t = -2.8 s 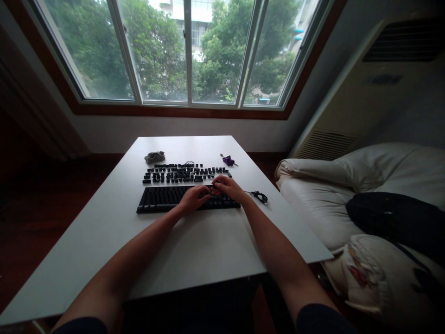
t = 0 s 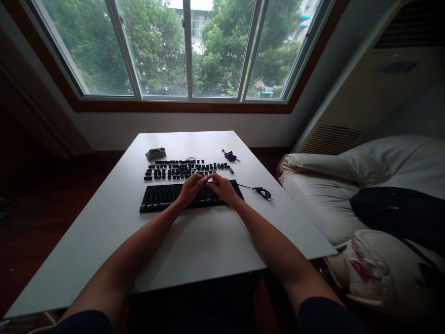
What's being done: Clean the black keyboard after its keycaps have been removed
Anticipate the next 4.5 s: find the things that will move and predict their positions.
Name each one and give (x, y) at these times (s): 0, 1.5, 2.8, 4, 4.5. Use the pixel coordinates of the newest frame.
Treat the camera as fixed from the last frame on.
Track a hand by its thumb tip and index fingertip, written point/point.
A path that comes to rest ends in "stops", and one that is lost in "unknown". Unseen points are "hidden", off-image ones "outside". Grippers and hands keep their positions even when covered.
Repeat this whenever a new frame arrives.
wire keycap puller: (209, 180) hidden (225, 179) (232, 182) (230, 181)
left hand: (204, 181)/(203, 181) (206, 192)/(207, 193) (211, 201)/(212, 195) stops
right hand: (208, 184)/(207, 181) (208, 177)/(207, 174) (224, 180)/(225, 181) (229, 178)/(232, 179) (228, 179)/(229, 181)

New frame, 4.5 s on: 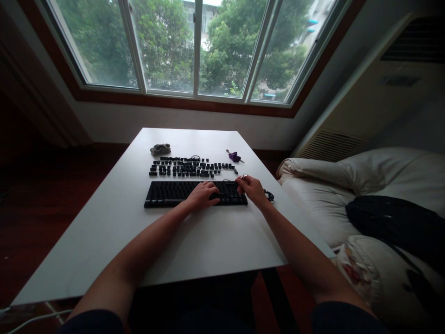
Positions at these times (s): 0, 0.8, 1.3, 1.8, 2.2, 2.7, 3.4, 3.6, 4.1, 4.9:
wire keycap puller: (240, 182) (237, 181) (240, 188) (243, 188) (245, 189) (231, 191) (229, 191) (229, 191) (230, 190) (226, 193)
black keycap: hidden hidden hidden hidden hidden (224, 192) (222, 190) (222, 190) (222, 190) (217, 178)
left hand: (219, 200)/(219, 194) (219, 200)/(219, 194) (219, 200)/(219, 194) (219, 200)/(219, 195) (219, 200)/(219, 195) (219, 195)/(221, 192) (219, 189)/(219, 188) (219, 189)/(218, 188) (218, 188)/(220, 191) (214, 184)/(216, 179)
right hand: (238, 179)/(237, 182) (235, 181)/(236, 184) (237, 188)/(238, 191) (240, 186)/(240, 190) (244, 183)/(244, 187) (235, 191)/(231, 190) (234, 192)/(230, 191) (235, 192)/(231, 191) (236, 191)/(231, 191) (233, 196)/(228, 195)

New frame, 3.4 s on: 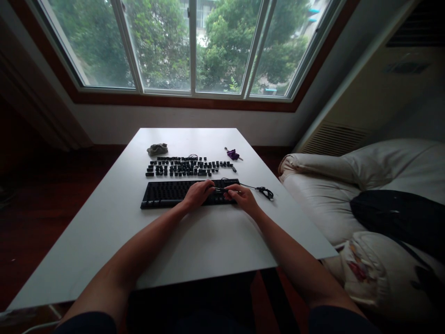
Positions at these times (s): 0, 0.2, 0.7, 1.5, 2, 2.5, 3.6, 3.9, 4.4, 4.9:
wire keycap puller: (224, 190) (224, 190) (225, 190) (222, 193) (225, 191) (228, 187) (245, 183) (242, 182) (241, 183) (235, 191)
black keycap: (216, 190) (215, 190) (215, 190) (211, 178) (219, 171) (217, 172) stops
left hand: (214, 189)/(214, 187) (214, 189)/(214, 187) (213, 188)/(215, 190) (209, 184)/(211, 178) (215, 176)/(218, 173) (214, 175)/(216, 173) (225, 205)/(230, 198) stops
right hand: (229, 192)/(225, 190) (230, 191)/(226, 190) (231, 191)/(227, 190) (228, 196)/(224, 194) (231, 194)/(227, 193) (234, 190)/(230, 188) (246, 179)/(245, 182) (242, 183)/(241, 185) (241, 183)/(239, 184) (235, 195)/(234, 194)

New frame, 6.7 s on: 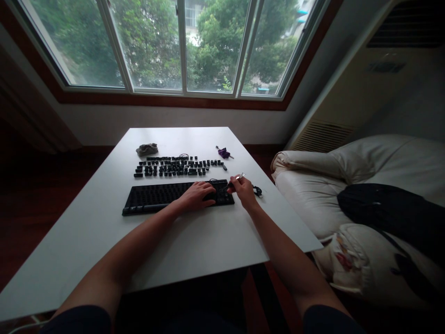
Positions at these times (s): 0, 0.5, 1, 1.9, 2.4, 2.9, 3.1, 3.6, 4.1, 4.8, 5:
wire keycap puller: (234, 182) (225, 186) (222, 188) (221, 189) (222, 189) (223, 188) (225, 187) (227, 186) (229, 184) (232, 179) (234, 177)
black keycap: hidden (216, 191) (214, 192) hidden hidden (215, 189) (214, 187) (209, 170) stops
left hand: (215, 202)/(217, 194) (212, 196)/(213, 192) (211, 197)/(213, 194) (213, 199)/(216, 197) (213, 199)/(218, 197) (216, 196)/(218, 192) (211, 190)/(213, 186) (208, 170)/(208, 168) (210, 173)/(211, 171) stops
right hand: (231, 177)/(231, 182) (223, 184)/(220, 187) (222, 183)/(219, 186) (221, 184)/(220, 188) (222, 183)/(221, 186) (224, 182)/(222, 187) (226, 180)/(224, 185) (229, 179)/(226, 184) (232, 176)/(229, 180) (232, 177)/(230, 177) (234, 177)/(232, 177)

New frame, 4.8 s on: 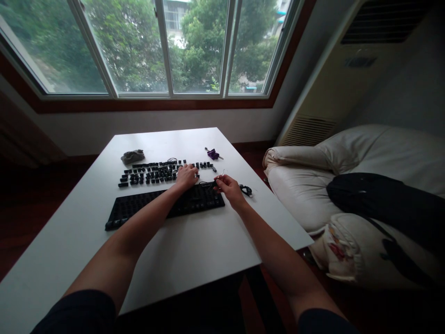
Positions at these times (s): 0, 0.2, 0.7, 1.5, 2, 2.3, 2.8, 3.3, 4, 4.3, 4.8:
wire keycap puller: (217, 182) (219, 179) (215, 183) (212, 192) (217, 183) (215, 183) (211, 188) (214, 190) (217, 188) (218, 186) (213, 188)
left hand: (197, 178)/(198, 174) (199, 178)/(199, 175) (205, 203)/(206, 193) (203, 206)/(203, 197) (203, 204)/(204, 197) (203, 205)/(204, 197) (203, 204)/(205, 197) (203, 204)/(205, 197) (203, 204)/(204, 196) (203, 204)/(204, 196) (202, 199)/(203, 195)
right hand: (216, 180)/(216, 180) (219, 180)/(217, 180) (214, 186)/(212, 187) (208, 194)/(211, 195) (213, 187)/(215, 184) (213, 186)/(212, 189) (211, 193)/(210, 194) (211, 191)/(211, 192) (214, 186)/(215, 190) (216, 183)/(216, 187) (211, 185)/(208, 188)

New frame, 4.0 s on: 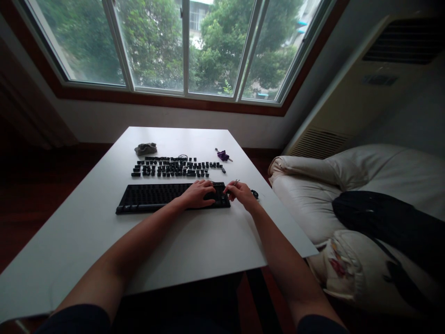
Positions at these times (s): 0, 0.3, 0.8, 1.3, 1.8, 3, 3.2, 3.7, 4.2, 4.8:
black keycap: hidden hidden (217, 191) (218, 191) (218, 192) (212, 172) (214, 172) hidden hidden (213, 176)
left hand: (214, 202)/(216, 194) (214, 201)/(216, 194) (214, 197)/(214, 193) (214, 196)/(218, 195) (214, 197)/(219, 195) (213, 174)/(214, 172) (216, 175)/(217, 173) (215, 176)/(215, 173) (217, 183)/(217, 183) (220, 205)/(221, 199)
right hand: (228, 186)/(227, 190) (230, 182)/(229, 187) (226, 184)/(221, 186) (227, 181)/(223, 185) (227, 181)/(224, 186) (232, 179)/(227, 184) (234, 178)/(229, 183) (238, 175)/(232, 180) (235, 180)/(235, 184) (231, 181)/(231, 185)

